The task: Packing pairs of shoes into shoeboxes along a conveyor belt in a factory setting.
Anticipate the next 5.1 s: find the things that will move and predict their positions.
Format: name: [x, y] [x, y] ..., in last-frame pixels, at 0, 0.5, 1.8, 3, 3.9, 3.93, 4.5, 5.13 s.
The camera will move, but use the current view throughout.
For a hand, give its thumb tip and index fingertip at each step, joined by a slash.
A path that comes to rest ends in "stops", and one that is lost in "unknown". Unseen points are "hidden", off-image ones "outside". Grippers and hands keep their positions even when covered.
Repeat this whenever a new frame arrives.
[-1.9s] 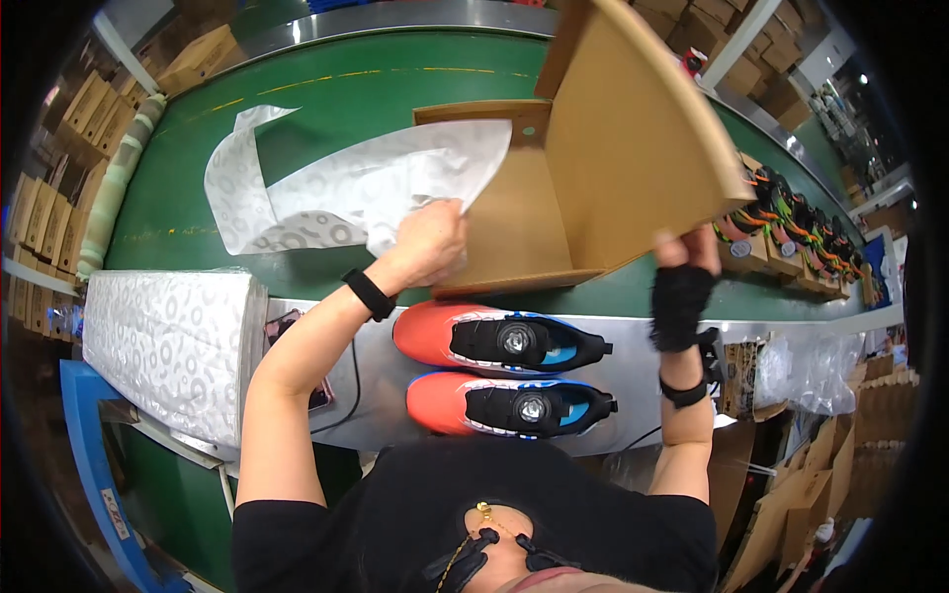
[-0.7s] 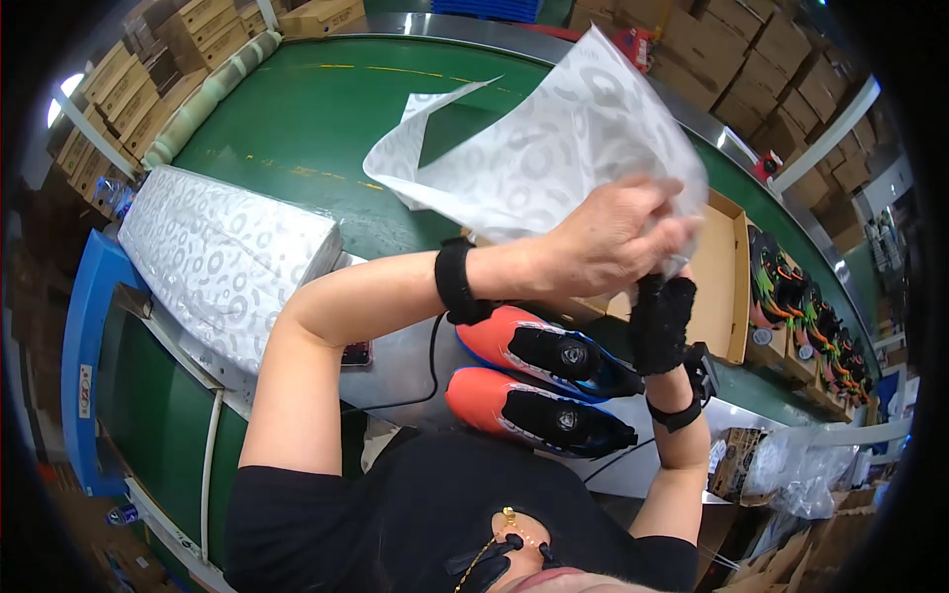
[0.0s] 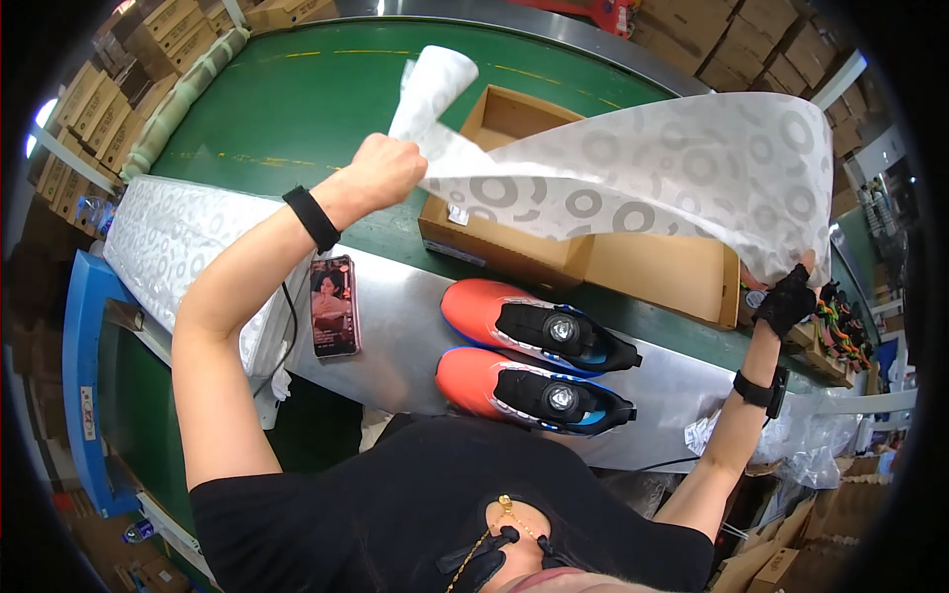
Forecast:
brown cardboard shoebox: [556, 237] [556, 237] [556, 237] [556, 237] [560, 188] [564, 181] [568, 166] [549, 178]
white patterned tissue sheet: [630, 170] [616, 155] [599, 194] [580, 172] [613, 171] [613, 171] [613, 171] hidden
orange and blue sneaker: [534, 393] [534, 393] [521, 376] hidden hidden hidden hidden hidden
orange and blue sneaker: [537, 326] [537, 326] [537, 326] [537, 326] [513, 171] [512, 159] [568, 175] hidden
left hand: [416, 182]/[414, 168] [429, 182]/[424, 175] [399, 199]/[401, 189] [512, 237]/[510, 210] [480, 162]/[486, 168] [481, 140]/[489, 153] [487, 147]/[494, 158] [479, 187]/[484, 205]
right hand: [809, 250]/[809, 255] [802, 280]/[813, 295] [586, 375]/[597, 364] [660, 281]/[664, 276] [635, 242]/[626, 242] [630, 242]/[627, 238] [615, 233]/[639, 196] [590, 260]/[573, 230]

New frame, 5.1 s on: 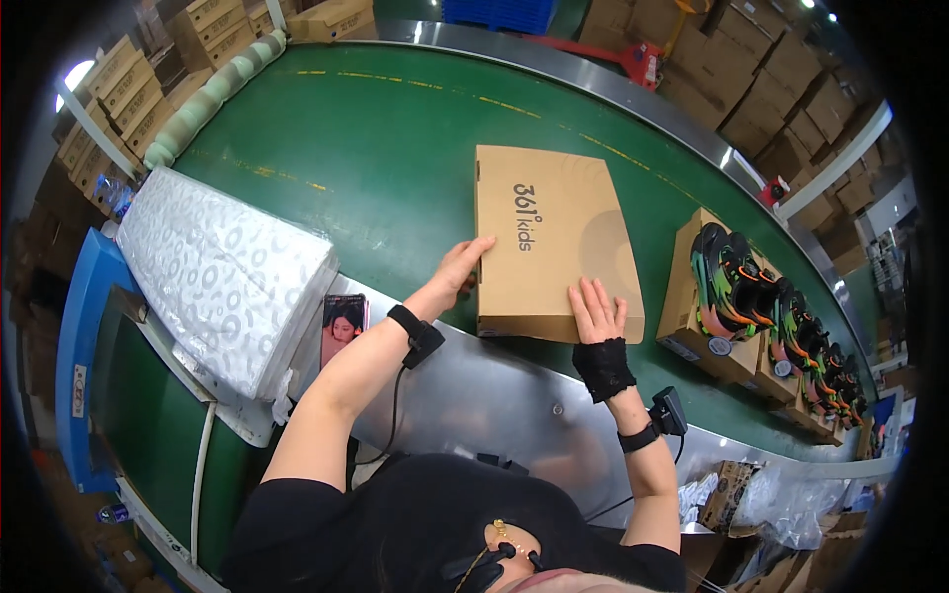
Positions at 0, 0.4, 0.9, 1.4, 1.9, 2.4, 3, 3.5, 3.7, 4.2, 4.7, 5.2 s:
brown cardboard shoebox: [553, 242] [543, 232] [144, 324] [166, 476] [166, 476] hidden hidden hidden hidden hidden hidden hidden
brown cardboard shoebox: [709, 304] [709, 304] [708, 297] [638, 315] [617, 312] [617, 312] [580, 296] [549, 223] [567, 219] [578, 231] [586, 246] [591, 258]
black, green and orange sneaker with tag: [718, 285] [718, 285] [718, 285] [604, 276] [581, 269] [574, 268] [586, 272] [533, 457] stops
black, green and orange sneaker: [749, 282] [749, 282] [749, 282] [749, 282] [623, 270] [623, 268] [657, 258] [570, 399] [577, 410] stops
pink smartphone: [342, 326] [342, 326] [342, 326] [342, 326] [342, 326] [342, 326] [342, 326] [342, 326] [342, 326] [342, 326] [348, 348] [337, 344]
left hand: [487, 239]/[491, 255] [409, 220]/[441, 229] [155, 301]/[177, 302] [623, 275]/[630, 246] [599, 245]/[608, 235] [589, 225]/[590, 215] [528, 261]/[528, 275] [558, 197]/[528, 221] [564, 202]/[567, 198] [446, 245]/[431, 233] [363, 366]/[331, 326] [328, 350]/[324, 335]
right hand: [587, 319]/[574, 289] [642, 331]/[648, 305] [714, 337]/[704, 337] [614, 375]/[603, 374] [658, 263]/[664, 254] [656, 244]/[661, 236] [628, 307]/[633, 265] [588, 458]/[570, 422] [591, 327]/[632, 263] [692, 302]/[697, 283] [690, 329]/[700, 305] [711, 346]/[708, 338]

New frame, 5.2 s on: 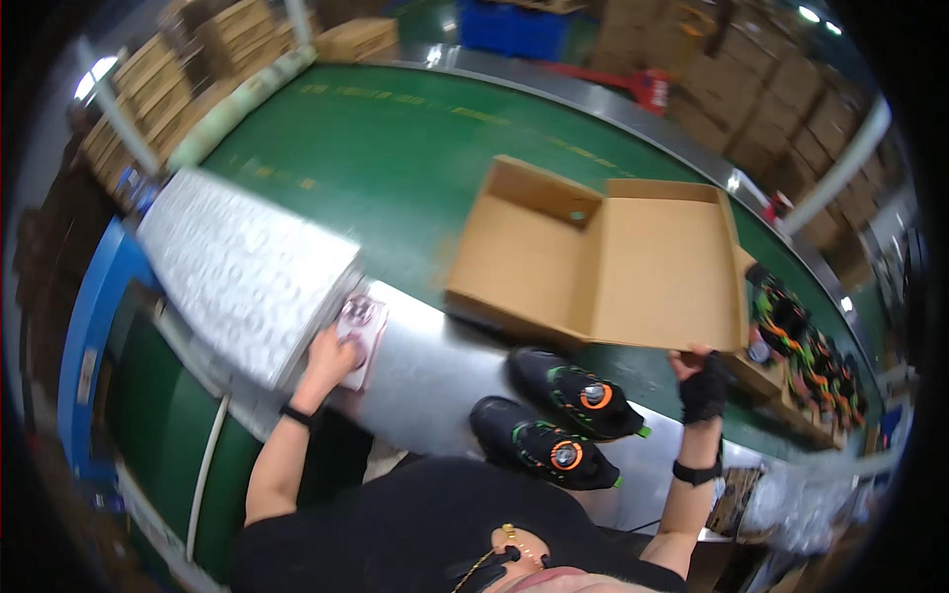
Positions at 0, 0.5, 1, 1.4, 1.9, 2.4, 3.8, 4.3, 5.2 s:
brown cardboard shoebox: [593, 267] [600, 278] [594, 267] [582, 264] [585, 287] stops
black, green and orange sneaker with tag: [544, 443] [544, 443] [544, 443] [544, 443] [544, 443] [544, 443] [492, 239] hidden hidden
black, green and orange sneaker: [575, 393] [575, 393] [575, 393] [575, 393] [575, 393] [575, 393] [575, 393] [570, 390] [505, 207]
white patterned tissue sheet: hidden [245, 271] [257, 274] [433, 187] [497, 212] [570, 235] [618, 227] [585, 229] [587, 222]
left hand: [348, 344]/[344, 331] [285, 289]/[273, 274] [247, 264]/[244, 268] [438, 95]/[445, 103] [577, 351]/[587, 289] [448, 292]/[467, 290] [464, 217]/[463, 196] [513, 269]/[505, 241] [514, 189]/[521, 207]
right hand: [706, 350]/[704, 343] [729, 340]/[713, 337] [709, 331]/[703, 319] [678, 304]/[673, 304] [692, 218]/[693, 210] [779, 272]/[781, 264] [496, 239]/[502, 250] [586, 437]/[585, 374] [568, 341]/[559, 336]

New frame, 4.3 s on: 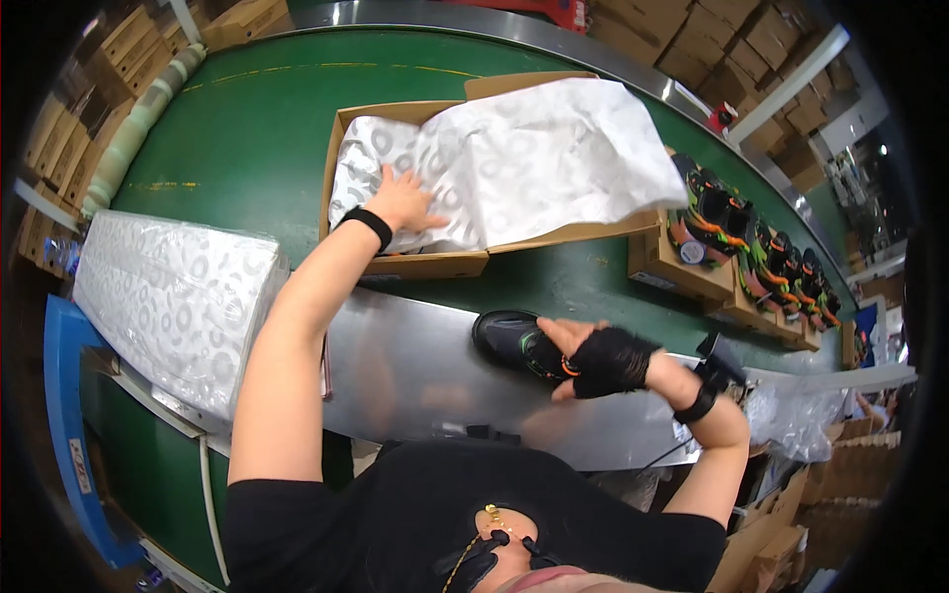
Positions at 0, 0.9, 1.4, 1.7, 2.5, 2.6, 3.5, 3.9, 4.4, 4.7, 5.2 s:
brown cardboard shoebox: [474, 193] [474, 193] [415, 170] [408, 185] [141, 247] [111, 313] [185, 504] [185, 504] [185, 504] hidden hidden
black, green and orange sneaker: [531, 345] [420, 162] hidden hidden hidden hidden hidden hidden hidden hidden hidden
brown cardboard shoebox: [675, 259] [675, 259] [675, 259] [675, 259] [675, 259] [688, 234] [573, 251] [573, 251] [561, 240] [588, 238] [583, 225]
black, green and orange sneaker with tag: [692, 212] [692, 212] [692, 212] [692, 212] [692, 212] [692, 212] [566, 204] [553, 190] [534, 195] [534, 195] [563, 180]
black, green and orange sneaker: [724, 211] [724, 211] [724, 211] [724, 211] [724, 211] [724, 211] [617, 221] [609, 206] [594, 210] [594, 210] [607, 199]
left hand: [442, 221]/[427, 192] [425, 141]/[437, 156] [312, 156]/[327, 157] [354, 204]/[358, 217] [118, 345]/[130, 319] [110, 380]/[121, 357] [548, 184]/[548, 159] [565, 135]/[550, 127] [480, 294]/[467, 240] [521, 244]/[504, 210] [527, 271]/[513, 239]
right hand: [559, 388]/[543, 324] [518, 299]/[506, 292] [505, 226]/[508, 185] [498, 234]/[466, 204] [673, 269]/[667, 271] [686, 266]/[676, 270] [638, 210]/[649, 200] [645, 158]/[649, 167] [600, 323]/[632, 272] [651, 276]/[668, 251] [593, 183]/[615, 144]

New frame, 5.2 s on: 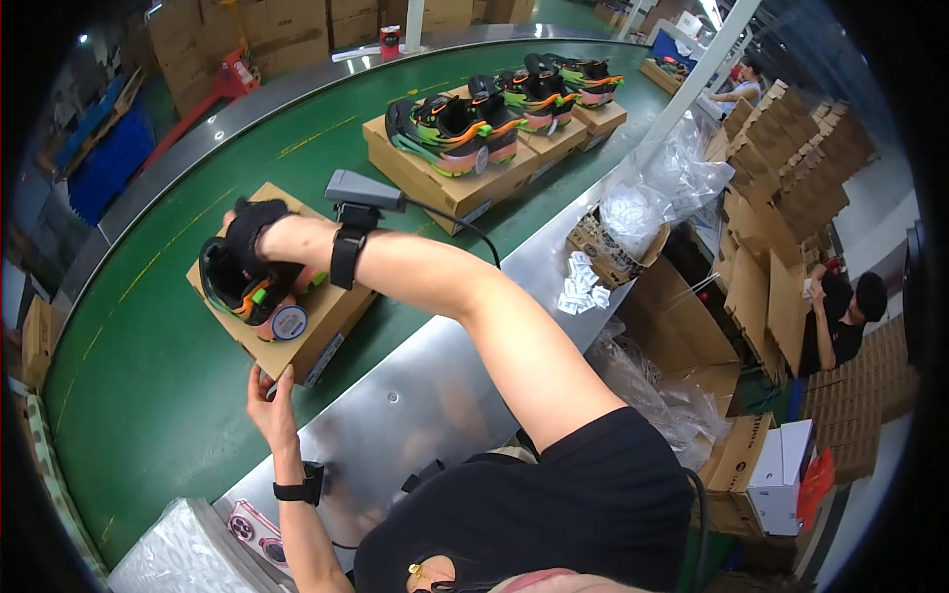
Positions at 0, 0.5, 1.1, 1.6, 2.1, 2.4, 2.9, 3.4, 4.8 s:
brown cardboard shoebox: [285, 296] [252, 317] [226, 289] [248, 259] [307, 293] [340, 275] [228, 337] stops
black, green and orange sneaker with tag: [245, 285] [268, 298] [414, 433] stops
black, green and orange sneaker: [289, 252] [308, 221] [407, 377] stops
small white desiccant packet: hidden hidden hidden hidden hidden hidden hidden [558, 231] [220, 407]
white patterned tissue sheet: hidden hidden hidden hidden hidden hidden [190, 581] [185, 583] [92, 399]
left hand: [286, 372]/[263, 360] [247, 342]/[228, 341] [287, 292]/[242, 285] [237, 375]/[205, 353] [227, 398]/[229, 394] [253, 385]/[255, 379] [161, 511]/[160, 503] [210, 586]/outside [131, 302]/[121, 298]
right hand: [255, 266]/[245, 217] [340, 232]/[292, 193] [309, 274]/[289, 236] [356, 149]/[355, 121] [456, 232]/[455, 243] [484, 196]/[484, 206] [600, 257]/[606, 254] [565, 234]/[564, 233] [201, 330]/[196, 304]

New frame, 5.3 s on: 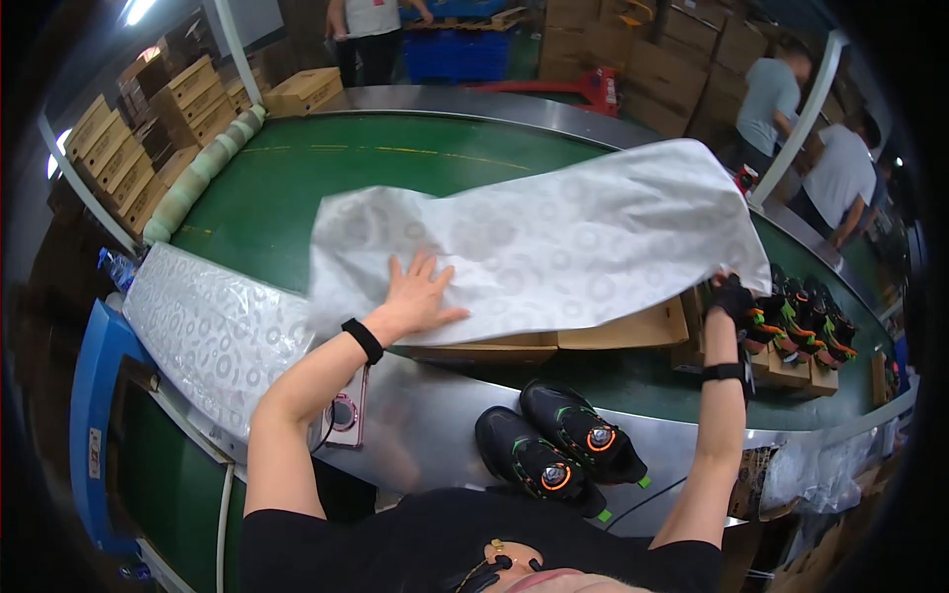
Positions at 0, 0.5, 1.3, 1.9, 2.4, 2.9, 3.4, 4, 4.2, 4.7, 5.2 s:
brown cardboard shoebox: [549, 329] [549, 329] [549, 329] [549, 329] [549, 329] [549, 329] [549, 329] [512, 263] [513, 264] [513, 277] [525, 280]
black, green and orange sneaker with tag: [538, 461] [538, 461] [506, 391] hidden hidden hidden hidden hidden hidden hidden hidden
black, green and orange sneaker: [581, 431] [581, 431] [581, 431] [581, 431] [581, 431] [551, 440] [549, 366] [474, 259] [473, 260] hidden hidden
white patterned tissue sheet: [534, 252] [566, 267] [560, 259] [553, 238] [530, 252] [532, 251] [548, 236] [548, 236] [548, 236] hidden hidden
left hand: [460, 314]/[447, 263] [399, 277]/[391, 286] [373, 252]/[371, 251] [483, 206]/[483, 210] [480, 309]/[463, 297] [475, 300]/[465, 286] [509, 387]/[524, 347] [480, 239]/[469, 270] [482, 243]/[473, 269] [461, 281]/[463, 289] [436, 261]/[462, 267]
right hand: [734, 264]/[728, 267] [637, 465]/[641, 448] [576, 436]/[580, 428] [452, 305]/[449, 293] [528, 448]/[534, 402] [569, 405]/[554, 394] [566, 280]/[527, 253] [559, 317]/[550, 316] [562, 314]/[565, 305] [567, 339]/[557, 312] [582, 317]/[576, 285]

